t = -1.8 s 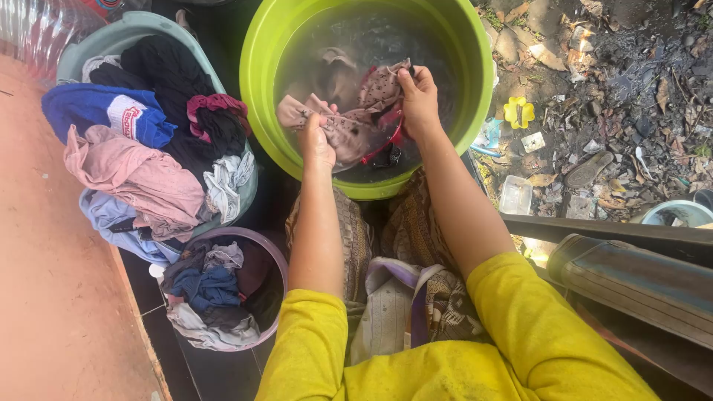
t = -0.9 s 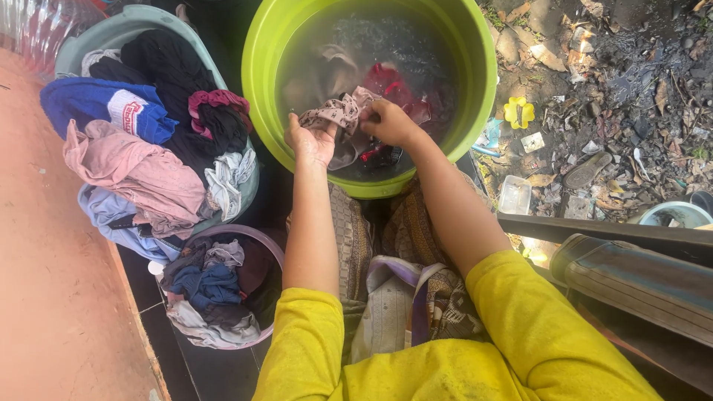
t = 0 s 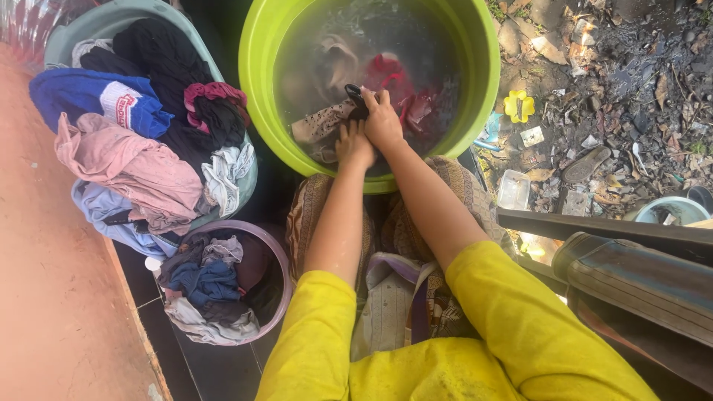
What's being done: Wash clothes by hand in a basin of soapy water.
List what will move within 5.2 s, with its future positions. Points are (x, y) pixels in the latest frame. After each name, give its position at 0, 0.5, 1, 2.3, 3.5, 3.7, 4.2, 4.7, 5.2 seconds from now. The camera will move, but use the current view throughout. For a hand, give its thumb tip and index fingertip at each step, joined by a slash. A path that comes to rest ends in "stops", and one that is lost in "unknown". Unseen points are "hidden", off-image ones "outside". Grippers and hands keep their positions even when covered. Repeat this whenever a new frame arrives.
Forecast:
pale pink dotted garment with black trim: (332, 118) (341, 126) (383, 102) (363, 141) (340, 117) (373, 120) (346, 110) (357, 102) (384, 122)
left hand: (371, 149)/(362, 118) (364, 160)/(361, 154) (355, 94)/(374, 98) (351, 102)/(361, 108) (353, 100)/(367, 111) (345, 96)/(358, 104) (374, 116)/(362, 112) (327, 98)/(342, 108) (336, 100)/(354, 96)
right hand: (371, 112)/(363, 91) (372, 144)/(368, 131) (412, 69)/(401, 76) (341, 119)/(355, 129) (355, 96)/(360, 114) (342, 131)/(353, 138) (364, 94)/(365, 90) (379, 82)/(376, 71) (364, 86)/(375, 91)

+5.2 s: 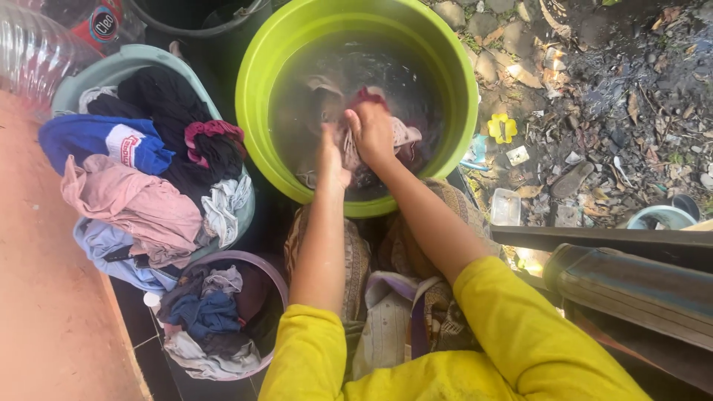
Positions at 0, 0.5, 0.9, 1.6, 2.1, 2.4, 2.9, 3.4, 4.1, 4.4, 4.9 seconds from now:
pale pink dotted garment with black trim: (368, 143) (356, 136) (327, 134) (360, 152) (340, 119) (349, 138) (332, 117) (339, 119) (344, 148) (346, 145) (336, 131)
left hand: (321, 124)/(339, 120) (333, 123)/(355, 123) (328, 128)/(348, 134) (352, 126)/(351, 138) (314, 117)/(355, 124) (348, 130)/(351, 130) (364, 140)/(353, 123) (314, 116)/(336, 115) (331, 120)/(341, 130) (332, 118)/(337, 117) (314, 119)/(350, 127)
right hand: (346, 111)/(357, 115) (361, 107)/(356, 106) (324, 136)/(337, 139) (354, 125)/(349, 115) (312, 162)/(326, 159) (351, 109)/(359, 126) (342, 128)/(346, 109) (337, 129)/(340, 121) (337, 122)/(344, 128) (345, 114)/(346, 109) (316, 162)/(331, 161)

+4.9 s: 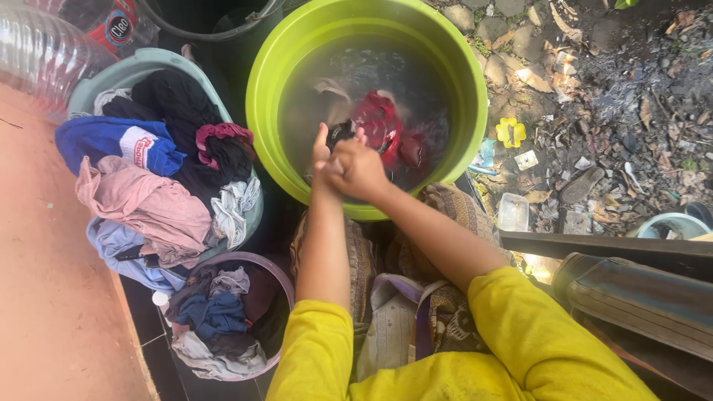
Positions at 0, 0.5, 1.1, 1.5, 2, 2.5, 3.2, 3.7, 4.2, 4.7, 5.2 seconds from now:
pale pink dotted garment with black trim: (344, 135) (366, 152) (361, 144) (354, 127) (343, 113) (344, 145) (358, 131) (353, 146) (361, 141) (367, 129) (339, 127)
left hand: (322, 122)/(358, 131) (340, 123)/(350, 132) (332, 123)/(354, 137) (341, 139)/(344, 125) (372, 149)/(368, 136) (333, 118)/(349, 130) (342, 123)/(329, 130) (361, 169)/(351, 146) (351, 136)/(355, 142) (324, 123)/(376, 138) (348, 131)/(352, 132)
right hand: (324, 166)/(339, 164) (363, 120)/(358, 127) (370, 104)/(370, 111) (316, 161)/(336, 168) (357, 123)/(363, 105) (328, 149)/(340, 146) (372, 133)/(370, 116) (367, 168)/(363, 148) (370, 146)/(365, 132) (376, 115)/(380, 98) (357, 141)/(351, 137)

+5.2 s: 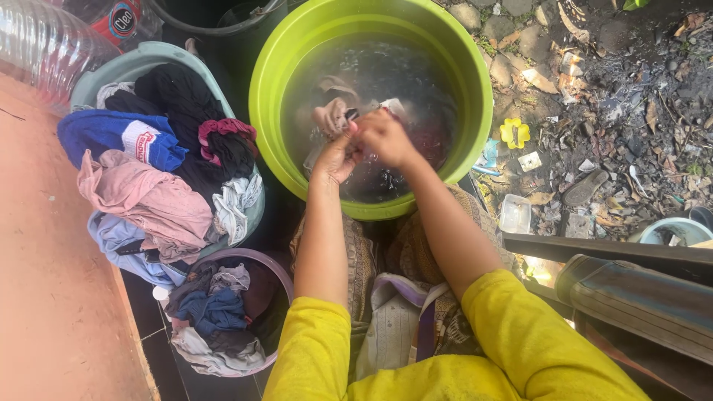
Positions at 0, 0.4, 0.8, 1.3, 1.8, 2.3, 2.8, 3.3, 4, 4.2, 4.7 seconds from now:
pale pink dotted garment with black trim: (343, 120) (374, 139) (372, 150) (369, 145) (375, 153) (380, 152) (369, 132) (371, 116) (366, 110) (362, 108) (351, 106)
left hand: (352, 125)/(356, 125) (392, 164)/(391, 162) (397, 163)/(389, 155) (392, 156)/(386, 156) (399, 162)/(390, 159) (393, 153)/(386, 153) (386, 139)/(367, 124) (376, 136)/(352, 104) (360, 132)/(345, 98) (356, 132)/(341, 97) (349, 132)/(329, 96)
right hand: (361, 135)/(355, 131) (373, 149)/(356, 110) (356, 115)/(361, 125) (356, 127)/(361, 124) (362, 126)/(373, 142) (364, 109)/(379, 132) (366, 108)/(368, 110) (383, 117)/(380, 86) (377, 122)/(377, 86) (374, 121)/(373, 85) (364, 119)/(363, 82)

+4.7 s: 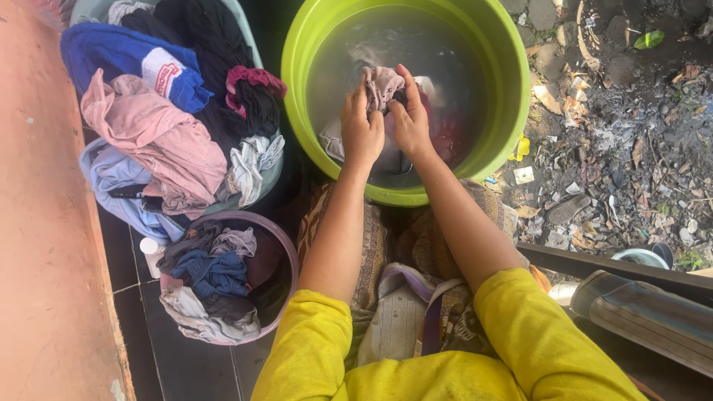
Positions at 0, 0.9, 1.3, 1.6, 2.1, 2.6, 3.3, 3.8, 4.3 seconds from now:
pale pink dotted garment with black trim: (382, 87) (290, 79) (232, 97) (212, 101) (206, 99) (198, 94) (201, 94) (200, 95) (208, 89)
left hand: (374, 113)/(363, 72) (294, 108)/(267, 70) (246, 126)/(209, 91) (229, 128)/(185, 100) (227, 128)/(200, 97) (227, 127)/(200, 98) (235, 129)/(206, 98) (235, 130)/(203, 99) (261, 109)/(214, 75)
right hand: (392, 103)/(400, 65) (310, 93)/(304, 48) (258, 107)/(241, 64) (237, 108)/(216, 68) (248, 108)/(208, 77) (248, 106)/(211, 79) (255, 105)/(218, 80) (259, 106)/(217, 80) (274, 95)/(245, 41)

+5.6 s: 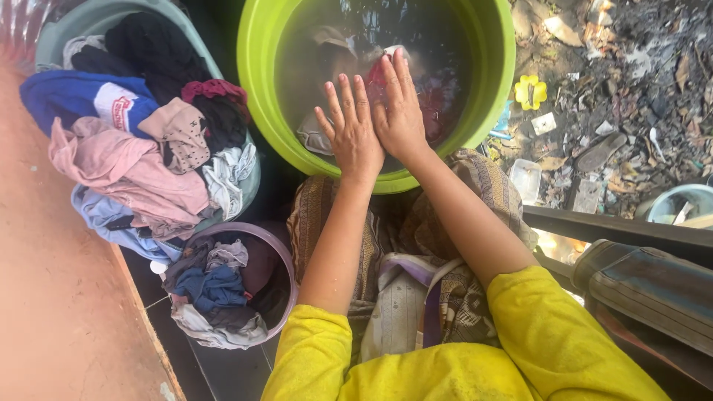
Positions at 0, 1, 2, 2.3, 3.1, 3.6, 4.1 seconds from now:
small black garment: hidden (390, 159) (402, 109) (390, 128) (362, 101) (365, 111) (364, 107)
left hand: (368, 116)/(355, 76) (389, 158)/(381, 139) (392, 125)/(386, 119) (357, 100)/(364, 99) (337, 97)/(342, 88) (336, 97)/(374, 95) (345, 78)/(367, 75)
right hand: (381, 102)/(386, 56) (389, 142)/(384, 127) (422, 84)/(418, 79) (418, 87)/(411, 96) (376, 111)/(402, 88) (368, 140)/(377, 127) (373, 65)/(376, 89)

